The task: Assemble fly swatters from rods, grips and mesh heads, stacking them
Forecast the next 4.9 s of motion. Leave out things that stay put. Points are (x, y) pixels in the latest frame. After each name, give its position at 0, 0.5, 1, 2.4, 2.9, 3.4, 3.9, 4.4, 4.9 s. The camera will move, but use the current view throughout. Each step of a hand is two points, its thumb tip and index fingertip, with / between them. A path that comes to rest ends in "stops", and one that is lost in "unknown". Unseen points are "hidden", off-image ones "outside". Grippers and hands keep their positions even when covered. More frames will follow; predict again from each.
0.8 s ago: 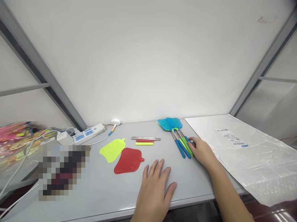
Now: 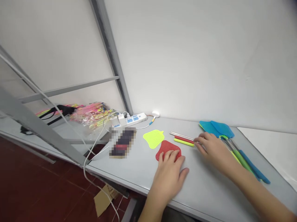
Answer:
red mesh swatter head: (168, 152) (172, 157) (173, 157) (175, 164) stops
neon yellow grip: (184, 142) (184, 142) (184, 142) (190, 137) (197, 148) (188, 141) (179, 139) (182, 145) (187, 146)
telescopic metal rod: (183, 136) (181, 136) (186, 126) (207, 143) (225, 154) (212, 145) (205, 150) (199, 153) (202, 151)
left hand: (187, 168)/(187, 160) (189, 171)/(190, 163) (189, 170)/(190, 164) (193, 137)/(190, 140) (195, 148)/(194, 147) (192, 143)/(190, 141) (166, 114)/(180, 123) (165, 118)/(187, 131) (173, 121)/(191, 135)
right hand: (197, 142)/(196, 142) (178, 133)/(178, 134) (185, 126)/(184, 126) (205, 143)/(202, 140) (201, 148)/(198, 146) (216, 146)/(219, 147) (207, 150)/(205, 154) (201, 153)/(200, 157) (204, 151)/(201, 151)

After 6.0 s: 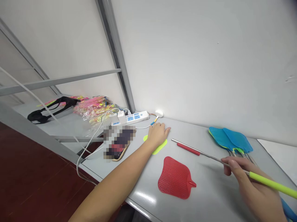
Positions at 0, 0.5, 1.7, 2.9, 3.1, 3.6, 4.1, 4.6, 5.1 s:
neon yellow mesh swatter head: (157, 144) (157, 144) (228, 141) (191, 137) (193, 141) (195, 143) (195, 145) (197, 145) (199, 148)
neon yellow grip: (274, 184) (277, 190) (283, 202) outside outside outside outside (296, 182) (294, 185)
telescopic metal rod: (224, 163) (226, 166) (270, 152) (241, 164) (242, 163) (239, 166) (239, 164) (240, 163) (244, 167)
left hand: (170, 128)/(164, 130) (171, 125)/(166, 133) (213, 185)/(198, 185) (192, 131)/(190, 130) (193, 133)/(190, 132) (195, 135)/(192, 135) (194, 134)/(193, 136) (193, 134)/(196, 135) (194, 139)/(196, 138)
right hand: (229, 163)/(225, 162) (226, 164)/(223, 164) (244, 154)/(259, 161) (252, 157)/(225, 149) (244, 154)/(236, 155) (241, 158)/(236, 161) (239, 156)/(236, 160) (238, 155)/(235, 159) (237, 159)/(237, 162)

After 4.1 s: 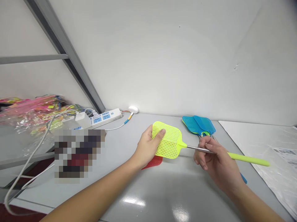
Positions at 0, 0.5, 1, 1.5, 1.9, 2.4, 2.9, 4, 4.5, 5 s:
neon yellow mesh swatter head: (167, 140) (169, 140) (171, 143) (163, 132) (148, 123) (166, 125) (168, 127) (165, 129) (158, 123) (138, 107)
neon yellow grip: (248, 159) (243, 157) (243, 160) (234, 157) (187, 150) (194, 193) (197, 195) (203, 198) (211, 193) (217, 198)
telescopic metal rod: (205, 150) (206, 150) (208, 153) (197, 145) (167, 137) (179, 156) (182, 162) (183, 163) (184, 158) (174, 150)
left hand: (165, 129)/(165, 131) (163, 129)/(168, 129) (165, 134)/(168, 132) (158, 124)/(160, 122) (141, 114)/(143, 116) (167, 131)/(174, 137) (178, 142)/(180, 145) (175, 140)/(175, 147) (169, 135)/(166, 147) (150, 118)/(147, 124)
right hand: (205, 143)/(202, 147) (203, 142)/(201, 146) (204, 146)/(203, 149) (210, 138)/(205, 143) (194, 148)/(189, 148) (180, 157)/(174, 170) (177, 154)/(174, 164) (178, 150)/(176, 164) (181, 150)/(181, 167) (181, 154)/(182, 172)

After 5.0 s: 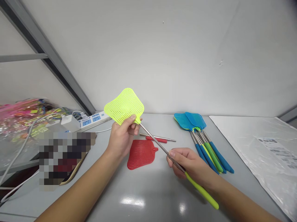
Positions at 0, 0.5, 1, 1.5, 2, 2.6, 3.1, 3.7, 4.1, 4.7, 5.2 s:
neon yellow mesh swatter head: (124, 107) (138, 109) (115, 99) (99, 101) (79, 101) outside outside outside (105, 188) (57, 189) (86, 201)
neon yellow grip: (202, 191) (204, 197) (203, 195) hidden hidden hidden hidden hidden hidden hidden hidden
telescopic metal rod: (163, 148) (169, 151) (160, 146) (156, 141) (185, 152) (167, 164) (179, 164) (205, 190) outside outside outside
left hand: (137, 117)/(135, 124) (165, 138)/(169, 146) (144, 121)/(149, 130) (123, 112)/(128, 119) (112, 109)/(116, 117) (126, 144)/(137, 153) (142, 154)/(152, 158) (107, 168)/(118, 174) (174, 198)/(184, 196) (87, 191)/(109, 167) (111, 205)/(126, 187)
right hand: (169, 151)/(171, 169) (170, 151)/(170, 166) (168, 152)/(175, 169) (191, 170)/(202, 181) unknown

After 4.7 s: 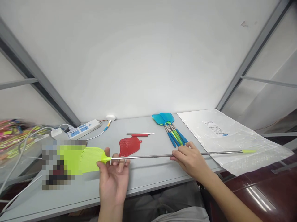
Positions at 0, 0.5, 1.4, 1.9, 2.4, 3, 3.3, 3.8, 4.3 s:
neon yellow mesh swatter head: (83, 159) (102, 160) outside (72, 160) (100, 151) (98, 153) (87, 153) (129, 121) (142, 106)
neon yellow grip: (250, 151) (256, 160) (203, 143) (215, 146) (210, 148) (178, 154) (166, 155) (161, 156) (160, 142)
telescopic metal rod: (177, 155) (189, 160) (143, 159) (161, 151) (165, 149) (147, 155) (137, 154) (149, 143) (155, 128)
left hand: (98, 161)/(109, 150) (115, 161)/(122, 155) (138, 150)/(143, 148) (82, 151)/(97, 146) (109, 147)/(124, 142) (111, 147)/(123, 141) (104, 147)/(118, 141) (139, 129)/(153, 132) (148, 111)/(160, 119)
right hand: (172, 156)/(175, 157) (153, 162)/(157, 164) (150, 157)/(155, 158) (172, 151)/(171, 150) (167, 152)/(170, 153) (166, 158)/(169, 159) (168, 157)/(173, 162) (162, 152)/(167, 167) (161, 138)/(160, 148)

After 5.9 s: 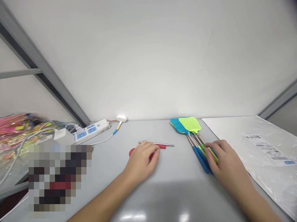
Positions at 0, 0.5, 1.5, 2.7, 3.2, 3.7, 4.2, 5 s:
red grip: (159, 146) (157, 148) (159, 151) (162, 147) (162, 150) (167, 153) (183, 149) (182, 143)
telescopic metal rod: (157, 144) (158, 146) (194, 141) (203, 129) (195, 133) (188, 140) (191, 132) (191, 134)
left hand: (158, 152)/(161, 155) (155, 151)/(157, 149) (153, 149)/(155, 150) (158, 150)/(158, 156) (158, 153)/(158, 160) (158, 155)/(162, 147) (156, 151)/(160, 144) (189, 100)/(187, 118)
right hand: (206, 150)/(204, 147) (174, 145)/(176, 147) (206, 134)/(204, 137) (203, 126)/(196, 133) (196, 129)/(190, 136) (180, 142)/(175, 151) (184, 136)/(188, 149) (175, 141)/(176, 146)

